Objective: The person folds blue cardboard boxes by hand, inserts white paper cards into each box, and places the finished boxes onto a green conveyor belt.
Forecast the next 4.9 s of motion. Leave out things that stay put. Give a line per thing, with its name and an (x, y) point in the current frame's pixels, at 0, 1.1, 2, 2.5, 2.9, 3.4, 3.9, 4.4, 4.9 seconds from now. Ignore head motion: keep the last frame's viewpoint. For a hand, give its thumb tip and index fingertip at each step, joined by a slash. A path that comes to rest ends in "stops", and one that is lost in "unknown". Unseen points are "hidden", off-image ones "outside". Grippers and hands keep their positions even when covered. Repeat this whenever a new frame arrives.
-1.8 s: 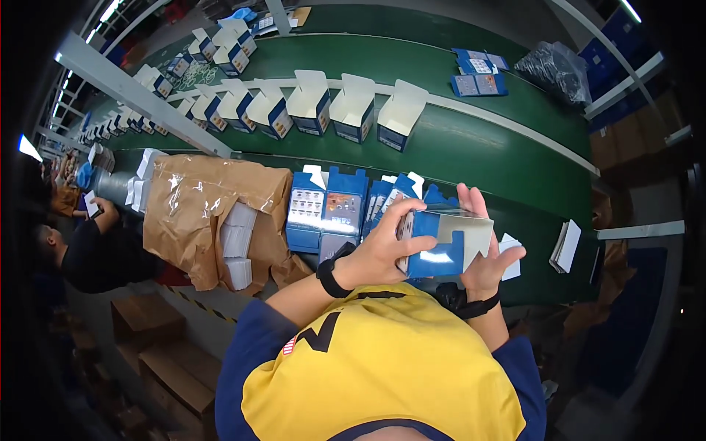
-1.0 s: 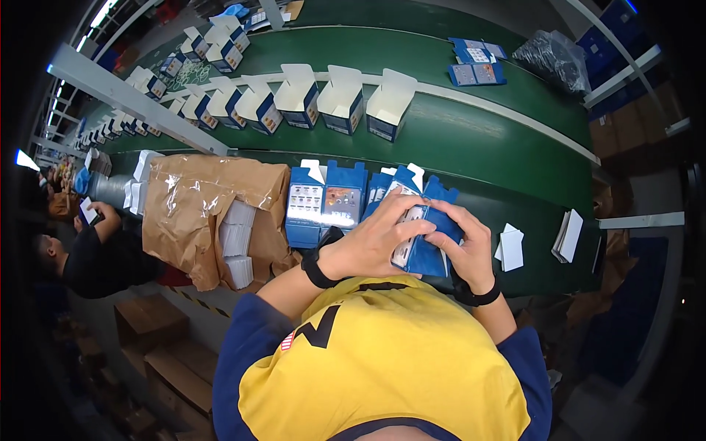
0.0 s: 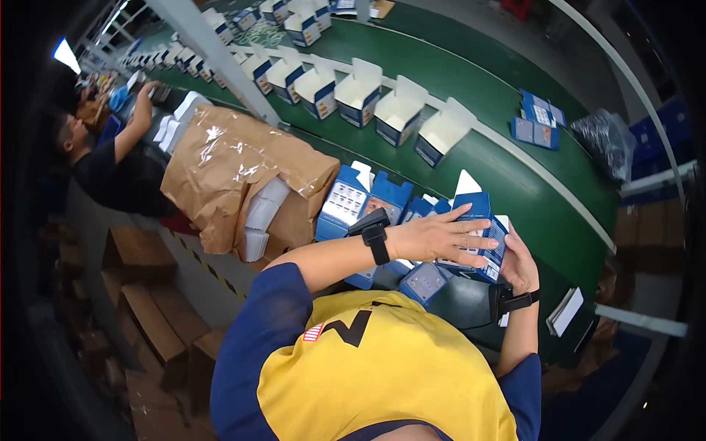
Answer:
blue cardboard box: (477, 234) (494, 161) stops
blue cardboard box: (425, 270) (448, 261) (472, 273) (485, 280) (475, 281) (477, 289) (474, 287) (486, 304) (494, 296)
left hand: (454, 252)/(488, 258) (444, 261)/(440, 214) (448, 293)/(467, 222) (463, 306)/(491, 272) (460, 311)/(475, 281) (458, 318)/(485, 286) (456, 320)/(496, 277) (466, 336)/(503, 271) (476, 331)/(504, 253)
right hand: (511, 235)/(496, 215) (453, 273)/(465, 263) (480, 314)/(508, 245) (523, 292)/(520, 245) (520, 289)/(514, 246) (486, 284)/(498, 260) (473, 286)/(488, 257) (502, 293)/(516, 257) (540, 307)/(533, 253)

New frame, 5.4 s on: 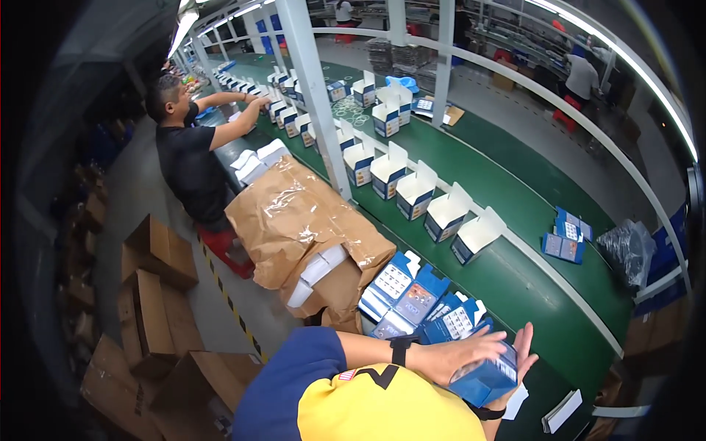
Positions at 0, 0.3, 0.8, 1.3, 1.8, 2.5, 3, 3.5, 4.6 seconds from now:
blue cardboard box: (485, 373) (487, 359) (487, 324) (474, 342) (497, 301) (490, 248) stops
blue cardboard box: hidden hidden hidden hidden (449, 346) (449, 346) (454, 341) (448, 343) (495, 346)
left hand: (470, 379)/(500, 348) (465, 365)/(498, 367) (473, 362)/(487, 318) (467, 373)/(480, 343) (477, 331)/(475, 302) (465, 346)/(459, 313) (461, 355)/(460, 321) (475, 328)/(464, 307) (451, 369)/(475, 308)
right hand: (533, 365)/(535, 329) (521, 365)/(506, 349) (491, 362)/(541, 331) (492, 373)/(528, 348) (506, 324)/(541, 296) (515, 314)/(538, 306) (466, 358)/(492, 355) (474, 375)/(487, 365) (463, 387)/(511, 335)

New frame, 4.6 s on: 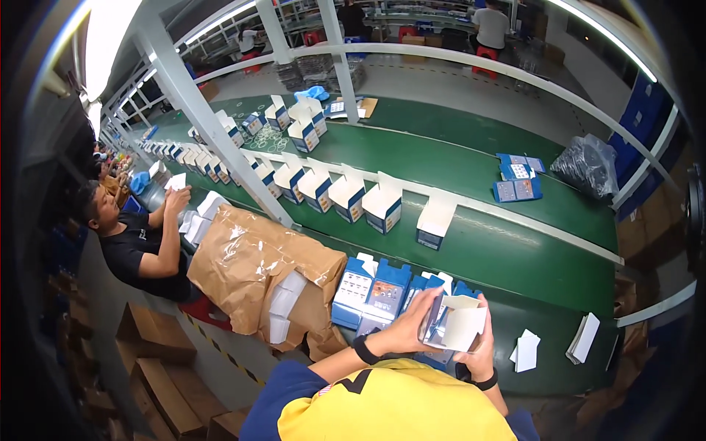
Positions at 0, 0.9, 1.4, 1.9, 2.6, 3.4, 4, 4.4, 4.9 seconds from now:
blue cardboard box: (452, 322) (454, 335) (435, 339) (454, 318) (466, 315) (445, 237) stops
blue cardboard box: hidden hidden hidden hidden hidden (441, 316) (452, 314) (460, 319) (458, 332)
left hand: (440, 346)/(438, 284) (450, 368)/(461, 339) (441, 366)/(449, 336) (436, 358)/(453, 320) (456, 351)/(459, 285) (438, 321)/(423, 288) (438, 307)/(420, 280) (446, 329)/(439, 287) (438, 335)/(447, 289)
right hand: (456, 360)/(485, 295) (495, 336)/(501, 294) (453, 342)/(463, 316) (444, 332)/(455, 303) (500, 313)/(498, 277) (461, 262)/(494, 237) (461, 330)/(468, 320) (442, 353)/(474, 307) (464, 364)/(486, 291)

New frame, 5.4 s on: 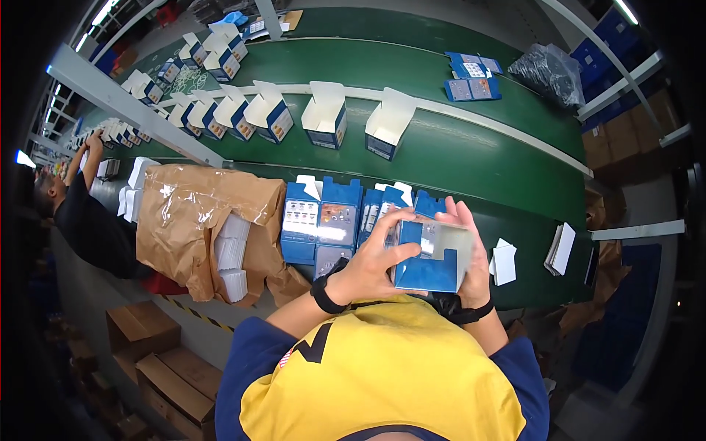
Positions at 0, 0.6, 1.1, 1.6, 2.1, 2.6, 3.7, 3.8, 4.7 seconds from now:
blue cardboard box: (430, 255) (423, 259) (446, 258) (429, 212) (416, 137) stops
blue cardboard box: hidden hidden hidden hidden (405, 234) (415, 232) (442, 249) (445, 251) (426, 255)
left hand: (419, 285)/(424, 249) (418, 292)/(425, 250) (434, 294)/(424, 207) (412, 238)/(434, 217) (401, 237)/(381, 204) (407, 225)/(378, 193) (421, 277)/(435, 243) (423, 279)/(437, 250) (422, 294)/(434, 245)
right hand: (467, 257)/(462, 202) (427, 255)/(435, 221) (483, 255)/(470, 196) (462, 212)/(442, 195) (428, 172)/(460, 147) (427, 247)/(445, 230) (452, 249)/(463, 200) (471, 251)/(469, 201) (424, 261)/(433, 218)

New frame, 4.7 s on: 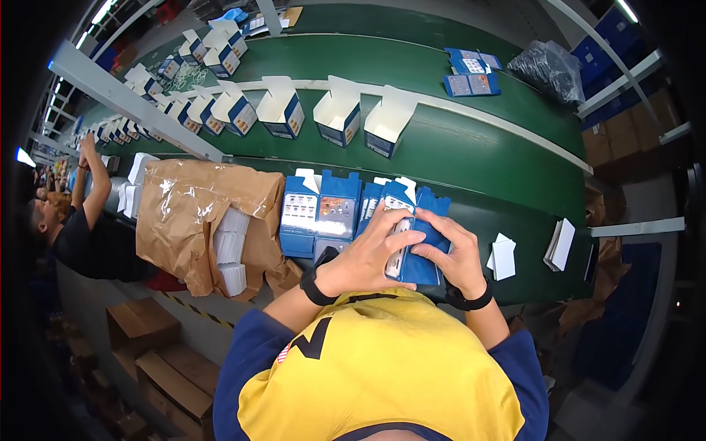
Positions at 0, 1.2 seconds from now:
blue cardboard box: (415, 247) (425, 132)
left hand: (412, 288)/(422, 236) (403, 232)/(383, 194)
right hand: (414, 254)/(424, 209) (426, 158)/(459, 130)

